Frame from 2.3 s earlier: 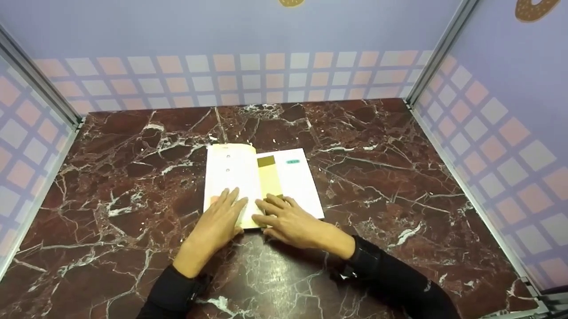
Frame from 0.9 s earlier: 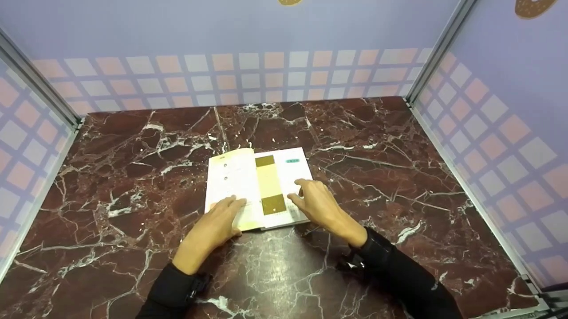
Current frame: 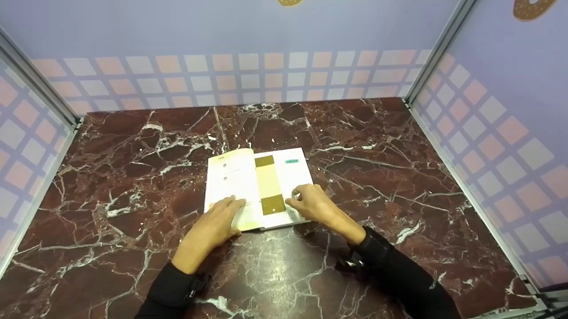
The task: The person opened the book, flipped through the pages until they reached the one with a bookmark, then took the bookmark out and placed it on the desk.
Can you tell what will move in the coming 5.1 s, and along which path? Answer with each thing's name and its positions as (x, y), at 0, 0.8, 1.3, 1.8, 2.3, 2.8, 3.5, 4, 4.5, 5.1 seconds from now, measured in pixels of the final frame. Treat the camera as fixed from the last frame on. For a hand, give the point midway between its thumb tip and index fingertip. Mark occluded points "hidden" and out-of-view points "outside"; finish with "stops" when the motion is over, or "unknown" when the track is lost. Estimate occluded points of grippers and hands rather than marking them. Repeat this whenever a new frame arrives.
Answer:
yellow bookmark with gold ends: (269, 184) (269, 184) (269, 184) (268, 182) (268, 183) (267, 182) (267, 181) (264, 175) (268, 166) (291, 144)
right hand: (286, 198) (280, 203) (278, 205) (275, 204) (273, 203) (273, 203) (273, 201) (276, 198) (284, 187) (309, 167)

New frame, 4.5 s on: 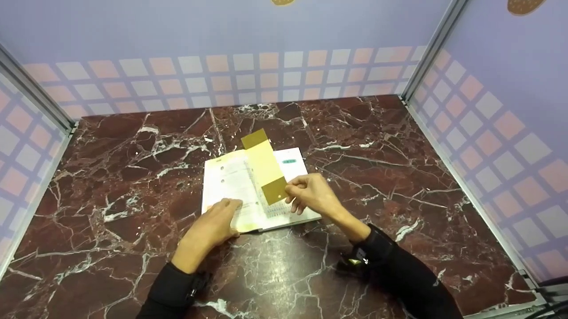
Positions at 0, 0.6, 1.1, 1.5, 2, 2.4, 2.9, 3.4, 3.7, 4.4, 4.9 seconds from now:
yellow bookmark with gold ends: (264, 167) (287, 144) (314, 130) (343, 120) (367, 116) (378, 121) (384, 127) (384, 136) (381, 141) (366, 158) (362, 162)
right hand: (282, 187) (306, 167) (334, 153) (358, 147) (380, 143) (391, 146) (395, 151) (398, 155) (396, 159) (382, 173) (378, 177)

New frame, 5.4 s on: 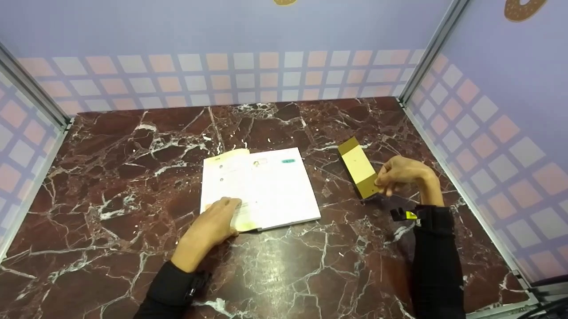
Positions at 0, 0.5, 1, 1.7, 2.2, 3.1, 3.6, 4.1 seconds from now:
yellow bookmark with gold ends: (359, 167) (357, 169) (355, 169) (350, 172) (346, 176) stops
right hand: (374, 182) (371, 182) (369, 182) (364, 187) (360, 188) (359, 189) (359, 184) (362, 177)

